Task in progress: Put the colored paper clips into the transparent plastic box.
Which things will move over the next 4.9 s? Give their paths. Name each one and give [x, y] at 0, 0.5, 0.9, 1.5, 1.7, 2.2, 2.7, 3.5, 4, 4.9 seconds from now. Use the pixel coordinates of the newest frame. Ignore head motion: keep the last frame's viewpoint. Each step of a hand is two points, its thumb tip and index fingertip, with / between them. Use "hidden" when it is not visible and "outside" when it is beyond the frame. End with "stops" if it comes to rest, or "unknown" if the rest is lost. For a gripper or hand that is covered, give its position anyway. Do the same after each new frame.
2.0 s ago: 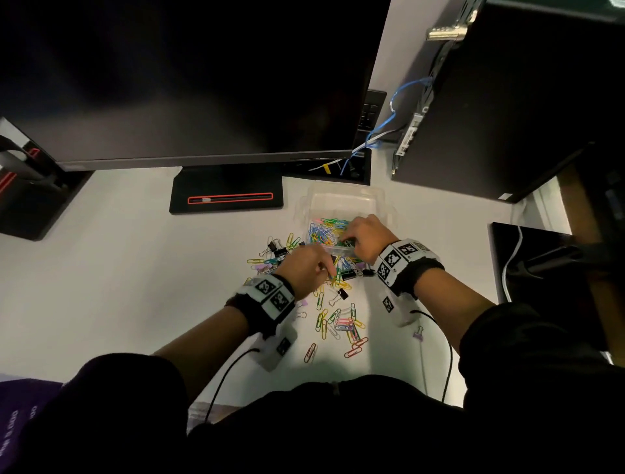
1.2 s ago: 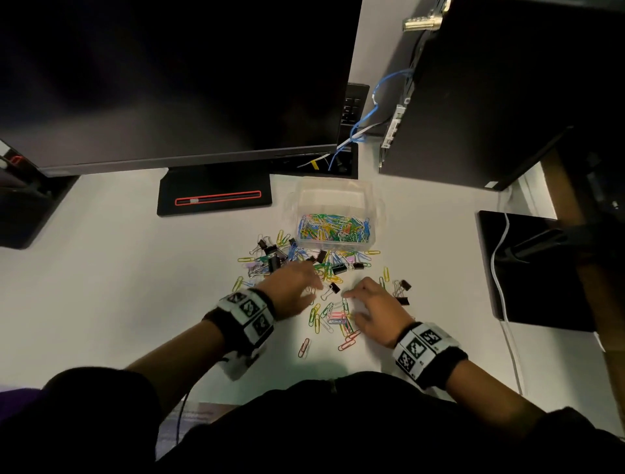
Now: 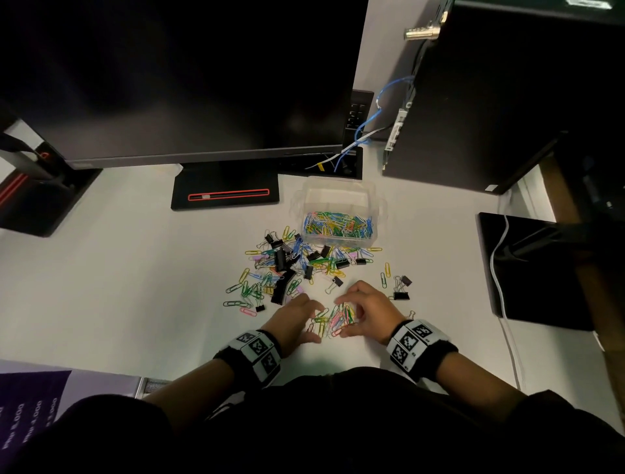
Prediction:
large black binder clip: [280, 290] [280, 290] [280, 290] [280, 290] [280, 290] [280, 290] [282, 280] [285, 263] [283, 280] [226, 261]
bunch of colored paper clips: [332, 319] [335, 312] [358, 289] [352, 218] hidden hidden hidden hidden hidden hidden
left hand: [321, 337]/[323, 305] [328, 314]/[329, 304] [309, 304]/[318, 300] [304, 305]/[308, 309] [312, 301]/[315, 306] [315, 291]/[323, 292] [324, 220]/[328, 217] [292, 270]/[292, 251] [286, 287]/[288, 266] [232, 261]/[234, 248]
right hand: [340, 336]/[334, 304] [341, 318]/[338, 313] [355, 298]/[355, 293] [354, 219]/[348, 214] [369, 251]/[360, 248] [362, 302]/[354, 289] [359, 307]/[355, 307] [353, 316]/[352, 311] [353, 308]/[351, 306] [363, 307]/[362, 310]

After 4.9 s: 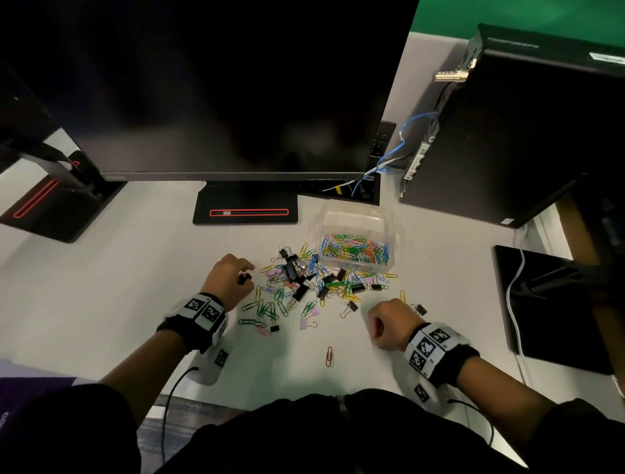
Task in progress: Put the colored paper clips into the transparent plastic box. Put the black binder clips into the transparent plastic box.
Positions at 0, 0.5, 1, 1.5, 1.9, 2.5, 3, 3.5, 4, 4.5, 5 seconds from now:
large black binder clip: [243, 279] [249, 285] [250, 284] [261, 279] [236, 275] [231, 275] stops
small purple binder clip: [308, 323] [308, 323] [308, 323] [308, 323] [308, 323] [308, 323] [308, 323] [308, 323] [308, 323] [334, 325] [357, 324]
small black binder clip: [274, 328] [274, 328] [274, 328] [274, 328] [274, 328] [274, 328] [293, 318] hidden hidden hidden hidden
left hand: [250, 279]/[252, 266] [237, 267]/[250, 260] [221, 275]/[235, 257] [237, 270]/[246, 252] [227, 268]/[242, 259] [271, 330]/[271, 286] [279, 325]/[281, 286] [304, 332]/[307, 315] [306, 329]/[303, 320] [251, 306]/[253, 299] [250, 323]/[274, 297]
right hand: [379, 335]/[378, 338] [376, 255]/[375, 248] [360, 249]/[357, 245] [257, 285]/[263, 275] [288, 298]/[273, 289] [306, 304]/[297, 298] [288, 324]/[291, 319] [355, 340]/[353, 338] [323, 321]/[315, 308] [337, 329]/[336, 326] [350, 323]/[333, 319]

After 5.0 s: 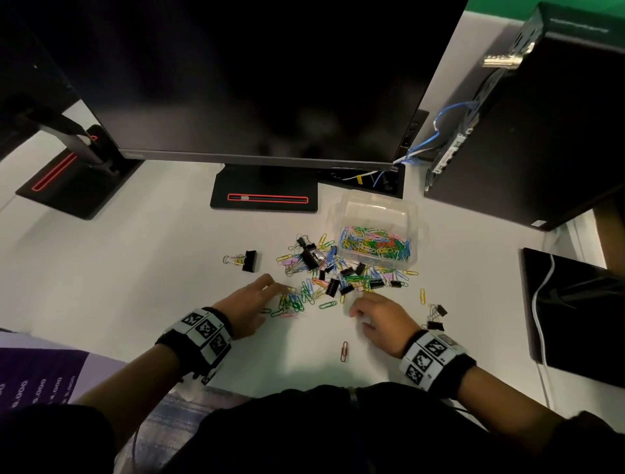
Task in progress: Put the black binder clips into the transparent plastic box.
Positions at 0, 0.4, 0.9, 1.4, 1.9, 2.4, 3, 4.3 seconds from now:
bunch of mostly green paper clips: [291, 301] [296, 299] [300, 296] [301, 305] [293, 304] [296, 305] [359, 261] hidden
small purple binder clip: [377, 323] [396, 324] stops
left hand: [266, 312]/[290, 288] [288, 312]/[295, 283] [296, 312]/[299, 277] [291, 302]/[303, 289] [285, 328]/[284, 280] [288, 306]/[288, 295] [295, 299]/[293, 290] [371, 243]/[375, 238]
right hand: [368, 320]/[350, 314] [322, 310]/[307, 300] [329, 313]/[306, 299] [328, 312]/[307, 294] [310, 329]/[306, 279] [298, 309]/[298, 302] [348, 268]/[348, 264] [379, 299]/[368, 290]

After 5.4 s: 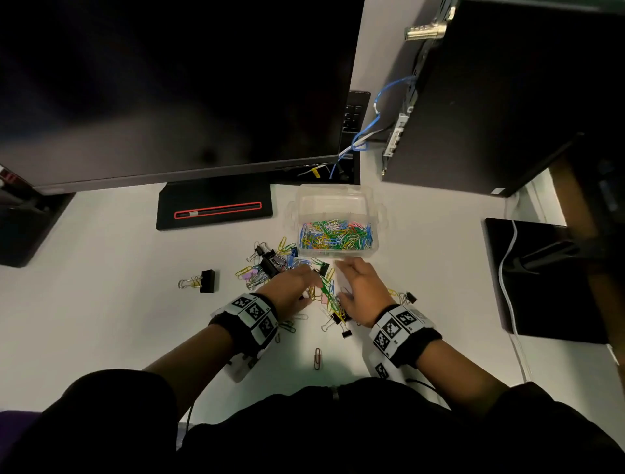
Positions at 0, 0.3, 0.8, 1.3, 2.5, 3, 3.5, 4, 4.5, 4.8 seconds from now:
bunch of green and yellow paper clips: [328, 291] [329, 291] [336, 296] [337, 292] [341, 235] hidden hidden hidden hidden hidden
small bunch of paper clips: hidden hidden hidden [354, 319] [354, 319] [354, 319] [356, 318] [357, 326] [378, 281] [371, 286]
left hand: [311, 295]/[321, 282] [316, 293]/[326, 275] [326, 297]/[338, 279] [322, 303]/[320, 294] [328, 227]/[329, 224] [315, 245]/[329, 234] [344, 327]/[351, 301] [345, 322]/[342, 317] [347, 317]/[350, 302] [347, 317]/[356, 295]
right hand: [340, 294]/[338, 263] [326, 310]/[338, 263] [332, 311]/[333, 293] [347, 296]/[350, 291] [366, 248]/[349, 242] [381, 264]/[360, 258] [368, 330]/[366, 311] [367, 325]/[365, 325] [382, 285]/[375, 280] [378, 290]/[364, 283]

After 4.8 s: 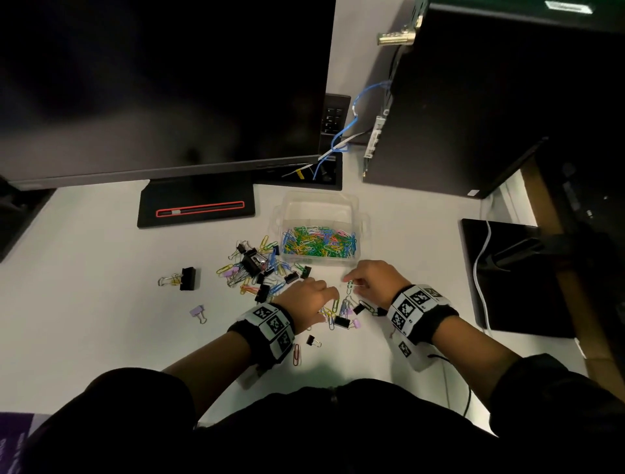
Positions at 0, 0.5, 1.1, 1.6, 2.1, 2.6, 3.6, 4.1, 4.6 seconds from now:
small bunch of paper clips: [351, 283] [356, 289] [338, 235] hidden hidden hidden hidden hidden hidden
left hand: [326, 313]/[336, 292] [308, 312]/[308, 308] [296, 309]/[305, 307] [304, 242]/[314, 239] [348, 321]/[354, 307] [342, 312]/[342, 300] [339, 301]/[335, 297] [310, 335]/[321, 330] [324, 307]/[326, 304]
right hand: [357, 288]/[344, 281] [358, 295]/[358, 295] [335, 246]/[338, 235] [382, 271]/[373, 266] [369, 294]/[372, 290] [368, 334]/[364, 306] [372, 314]/[367, 314] [365, 261]/[366, 255] [345, 230]/[342, 233]

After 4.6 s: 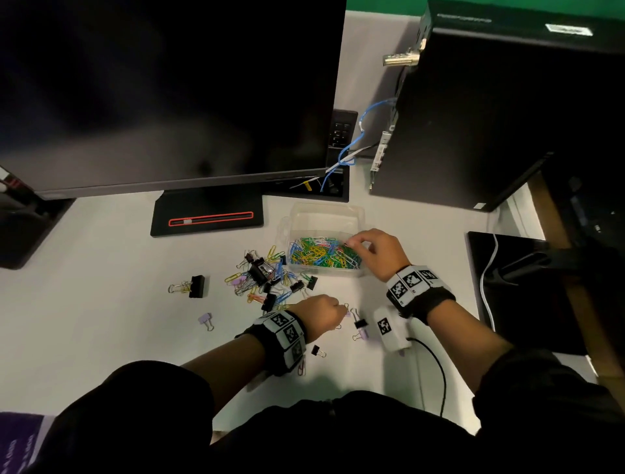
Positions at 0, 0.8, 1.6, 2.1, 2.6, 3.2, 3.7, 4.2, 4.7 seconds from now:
black binder clip: hidden [397, 331] [422, 339] hidden hidden hidden hidden hidden hidden
left hand: [330, 317]/[332, 314] [334, 255]/[336, 259] [382, 335]/[380, 322] [365, 297]/[370, 296] [285, 244]/[294, 239] [257, 300]/[257, 289] [224, 303]/[225, 294] [246, 297]/[243, 274] [256, 292]/[252, 272]
right hand: [351, 241]/[348, 244] [396, 341]/[390, 325] [416, 350]/[418, 332] [399, 330]/[388, 315] [344, 298]/[325, 290] [333, 314]/[323, 312] [331, 308]/[322, 306] [316, 288]/[312, 289] [299, 290]/[290, 282]

